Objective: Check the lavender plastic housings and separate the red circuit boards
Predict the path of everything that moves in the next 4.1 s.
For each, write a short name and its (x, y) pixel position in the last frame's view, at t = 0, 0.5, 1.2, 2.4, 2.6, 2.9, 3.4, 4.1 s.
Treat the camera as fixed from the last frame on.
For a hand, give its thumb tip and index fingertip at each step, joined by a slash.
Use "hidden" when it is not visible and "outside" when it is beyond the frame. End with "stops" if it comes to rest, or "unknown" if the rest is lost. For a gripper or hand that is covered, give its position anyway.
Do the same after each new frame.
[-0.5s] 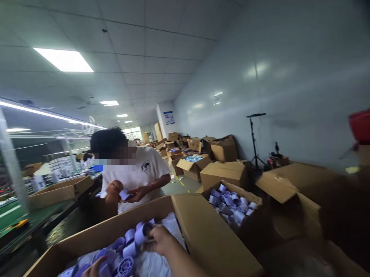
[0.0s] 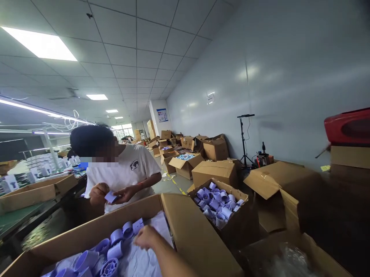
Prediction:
right hand: (136, 222)/(136, 225) outside (106, 269)/(110, 268) (119, 245)/(121, 239) (124, 239)/(126, 231) (115, 245)/(117, 239) (90, 274)/(97, 267) outside

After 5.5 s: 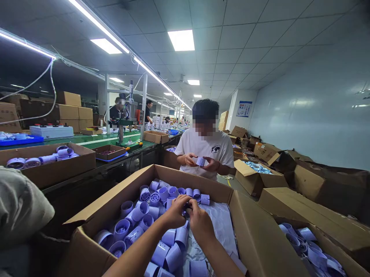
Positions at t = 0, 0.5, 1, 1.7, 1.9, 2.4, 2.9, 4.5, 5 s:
lavender plastic housing: hidden hidden hidden hidden hidden hidden hidden (165, 195) (172, 206)
left hand: (181, 218)/(193, 207) (183, 216)/(195, 203) (183, 215)/(194, 205) (187, 216)/(196, 206) (191, 215)/(197, 205) (193, 213)/(196, 203) (188, 217)/(199, 212) (171, 198)/(170, 200) (176, 189)/(175, 199)
right hand: (190, 209)/(185, 206) (190, 207)/(184, 208) (190, 203)/(192, 203) (187, 207)/(189, 198) (188, 212)/(190, 197) (187, 210)/(190, 196) (190, 211)/(187, 199) (185, 245)/(191, 236) (191, 237)/(194, 230)

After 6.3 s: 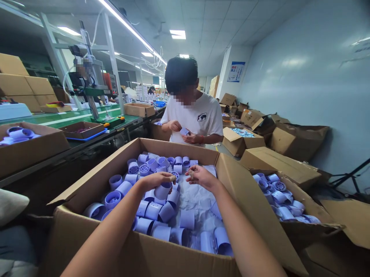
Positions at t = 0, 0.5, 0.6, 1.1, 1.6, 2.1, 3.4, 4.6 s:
lavender plastic housing: (166, 185) (163, 186) (163, 185) (163, 168) (167, 168) (168, 169) (176, 169) (179, 173)
left hand: (178, 180)/(174, 184) (175, 177)/(171, 181) (176, 176)/(172, 181) (169, 165)/(167, 163) (175, 176)/(173, 163) (174, 175)/(173, 163) (173, 167)/(178, 162) (176, 175)/(183, 168)
right hand: (185, 172)/(189, 171) (192, 172)/(188, 170) (192, 172)/(188, 170) (192, 167)/(190, 165) (179, 175)/(181, 173) (173, 180)/(176, 178) (178, 169)/(175, 168) (177, 174)/(176, 165)

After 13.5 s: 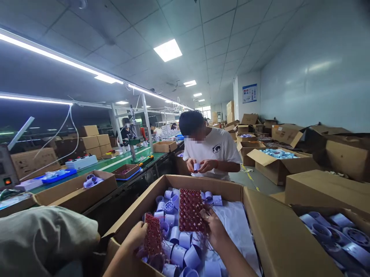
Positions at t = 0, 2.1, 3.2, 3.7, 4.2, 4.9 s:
large red circuit board panel: (191, 210) (209, 236) (199, 241) stops
narrow red circuit board strip: hidden (226, 205) (206, 222) (206, 218) (203, 216) (205, 213)
left hand: (152, 220)/(148, 225) (214, 232)/(213, 227) (204, 213)/(210, 214) (203, 210)/(208, 212) (201, 207)/(205, 205) (207, 208)/(210, 209)
right hand: (198, 211)/(198, 204) (231, 192)/(232, 195) (207, 212)/(205, 216) (205, 211)/(202, 214) (204, 211)/(202, 216) (205, 204)/(203, 206)

